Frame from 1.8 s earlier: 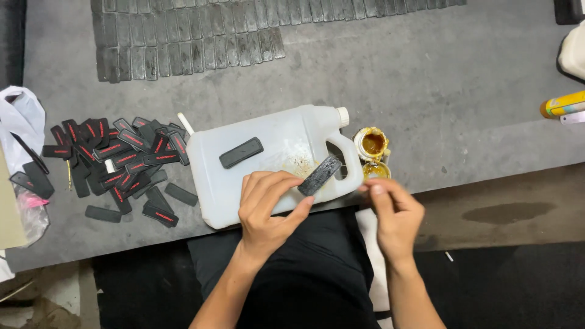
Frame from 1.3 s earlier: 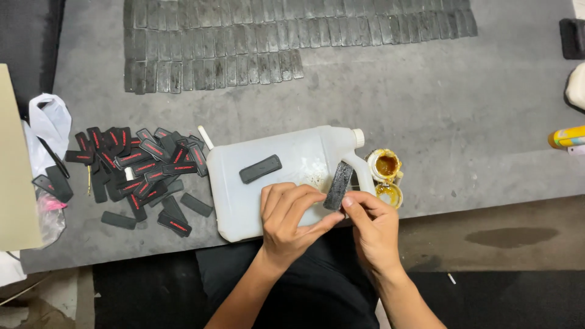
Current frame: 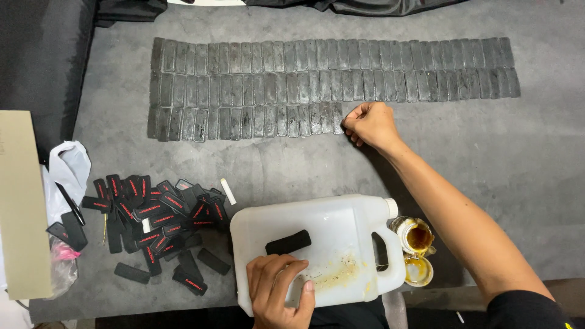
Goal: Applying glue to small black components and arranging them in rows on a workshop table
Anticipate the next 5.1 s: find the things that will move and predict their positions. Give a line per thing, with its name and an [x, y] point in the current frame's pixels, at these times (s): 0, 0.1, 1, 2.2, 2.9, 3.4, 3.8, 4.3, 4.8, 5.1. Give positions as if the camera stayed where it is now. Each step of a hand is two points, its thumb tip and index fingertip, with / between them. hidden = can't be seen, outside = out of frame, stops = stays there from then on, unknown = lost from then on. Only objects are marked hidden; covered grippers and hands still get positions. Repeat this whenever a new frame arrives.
small black rectangular tag: [288, 242] [288, 242] [288, 242] [287, 246] [323, 272] stops
white glue applicator stick: [431, 250] [431, 250] [431, 250] [431, 250] [431, 253] [444, 258] [452, 262] [425, 249] [446, 265] [493, 281]
left hand: [307, 278]/[304, 265] [306, 278]/[303, 265] [305, 280]/[303, 270] [291, 269]/[280, 253] [327, 299]/[316, 274] [319, 295]/[313, 274] [318, 295]/[313, 276] [317, 296]/[313, 278] [316, 295]/[312, 278] [308, 297]/[308, 280]
right hand: [348, 123]/[348, 125] [349, 122]/[346, 124] [352, 121]/[347, 122] [476, 253]/[476, 246] [431, 259]/[429, 250] [448, 261]/[441, 252] [457, 266]/[460, 256] [427, 245]/[428, 242] [456, 264]/[453, 258] [508, 279]/[505, 270]

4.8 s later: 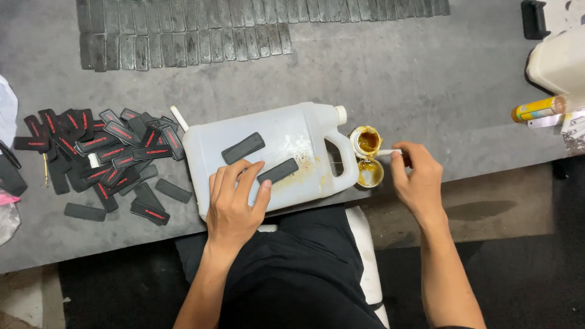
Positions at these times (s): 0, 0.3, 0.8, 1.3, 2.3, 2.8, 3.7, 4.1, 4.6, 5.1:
small black rectangular tag: [278, 171] [276, 172] [273, 173] [262, 176] [251, 172] [256, 171] stops
white glue applicator stick: [388, 152] [422, 145] [378, 151] [271, 171] [257, 183] [257, 179] [270, 169] [269, 162] [284, 154] [280, 162]
left hand: [267, 179]/[263, 165] [260, 183]/[259, 166] [263, 188]/[257, 174] [242, 183]/[248, 169] [219, 180]/[233, 162] [224, 181]/[237, 163] [230, 180]/[240, 162] stops
right hand: [397, 153]/[395, 148] [435, 144]/[433, 137] [393, 149]/[393, 146] [283, 171]/[281, 166] [273, 184]/[268, 180] [273, 182]/[268, 179] [289, 170]/[286, 167] [289, 164]/[280, 158] [303, 153]/[298, 151] [300, 166]/[290, 165]

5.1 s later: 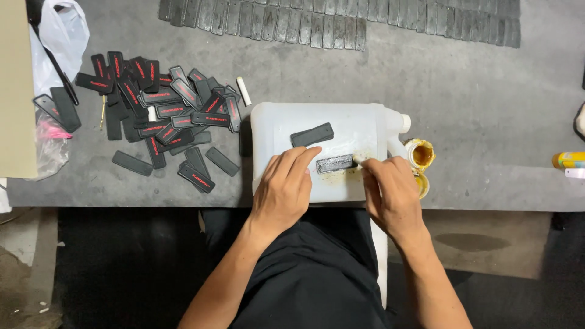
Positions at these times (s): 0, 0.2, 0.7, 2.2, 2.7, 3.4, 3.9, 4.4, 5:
small black rectangular tag: [336, 164] [336, 163] [335, 163] [331, 163] [339, 165] [344, 166] [340, 164] [336, 164] [376, 178]
white glue applicator stick: [361, 160] [362, 163] [359, 167] [322, 172] [362, 168] [448, 165] [431, 171] stops
left hand: [302, 166]/[320, 147] [300, 166]/[319, 147] [300, 166]/[318, 147] [294, 164]/[315, 146] [311, 169]/[323, 152] [326, 177]/[326, 166] [326, 167]/[326, 162] [320, 175]/[319, 157] [359, 200]/[353, 184]
right hand: [370, 167]/[363, 165] [373, 170]/[365, 166] [370, 171]/[364, 168] [329, 179]/[325, 175] [371, 172]/[369, 169] [452, 173]/[458, 170] [436, 178]/[436, 173] [469, 191]/[466, 187] [379, 193]/[367, 198]

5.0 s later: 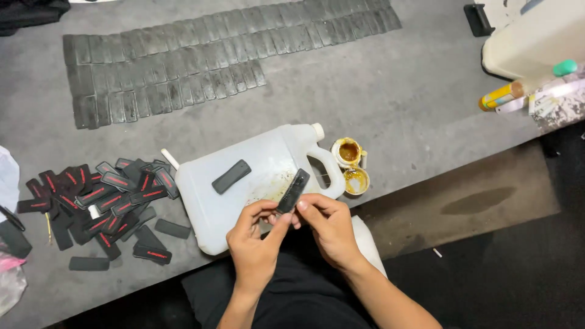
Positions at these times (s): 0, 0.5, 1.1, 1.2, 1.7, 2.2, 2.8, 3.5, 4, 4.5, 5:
small black rectangular tag: [293, 191] [314, 158] [278, 75] [276, 74] [271, 72] stops
left hand: [288, 216]/[276, 204] [259, 222]/[247, 195] [245, 194]/[245, 188] [244, 193]/[244, 187] [245, 196]/[243, 190] [244, 196]/[243, 190] [242, 198]/[244, 194] [240, 203]/[243, 197] [241, 204]/[243, 197] [238, 204]/[242, 198] [230, 207]/[233, 192]
right hand: [299, 203]/[293, 211] [321, 168]/[315, 172] [288, 76]/[285, 81] [284, 74]/[286, 82] [281, 71]/[283, 78] [280, 69]/[277, 75] [282, 67]/[278, 74] [281, 68]/[276, 73] [279, 71]/[275, 70] [276, 72]/[273, 70] [285, 84]/[285, 94]

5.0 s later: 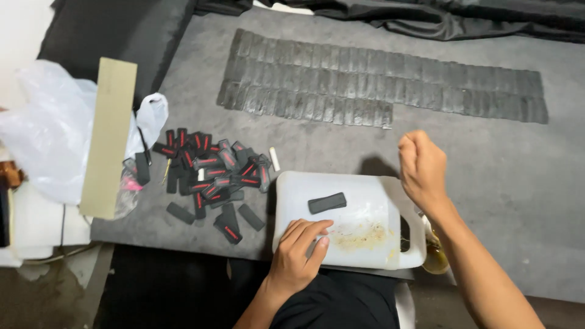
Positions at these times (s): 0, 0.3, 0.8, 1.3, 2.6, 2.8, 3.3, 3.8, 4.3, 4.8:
small black rectangular tag: [327, 203] [327, 203] [324, 200] [348, 231] [351, 233] [350, 233] [352, 231] [351, 235] [348, 235] [344, 234]
white glue applicator stick: [450, 241] [450, 241] [450, 241] [454, 242] [446, 229] [457, 230] [452, 252] [500, 262] [361, 235] [351, 236]
left hand: [323, 237]/[330, 225] [306, 238]/[315, 229] [320, 213]/[317, 197] [347, 245]/[344, 223] [345, 242]/[343, 227] [344, 242]/[340, 230] [343, 243]/[340, 229] [341, 246]/[336, 237] [324, 235]/[328, 228] [312, 228]/[322, 224]
right hand: [409, 143]/[404, 151] [405, 207]/[401, 221] [466, 269]/[473, 273] [453, 253]/[457, 240] [448, 229]/[454, 228] [476, 231]/[471, 232] [462, 252]/[459, 248] [517, 271]/[514, 263] [366, 240]/[364, 234] [360, 243]/[356, 237]

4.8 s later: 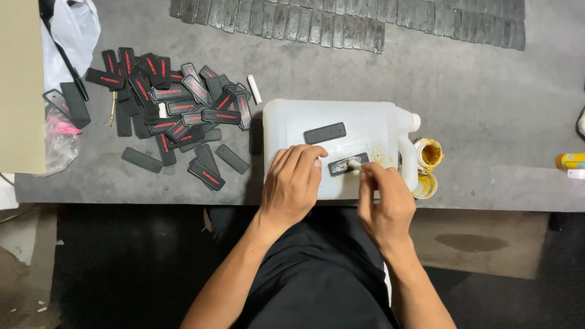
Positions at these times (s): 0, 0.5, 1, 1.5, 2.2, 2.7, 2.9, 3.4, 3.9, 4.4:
white glue applicator stick: [356, 165] [348, 170] [338, 177] [353, 167] [346, 166] [359, 160] [367, 161] [371, 160] [375, 164] [357, 171]
right hand: [366, 172]/[361, 166] [356, 175]/[353, 170] [346, 184]/[339, 181] [365, 174]/[358, 170] [356, 174]/[352, 168] [367, 169]/[364, 163] [374, 169]/[371, 162] [380, 164]/[376, 160] [385, 170]/[380, 166] [365, 178]/[363, 174]

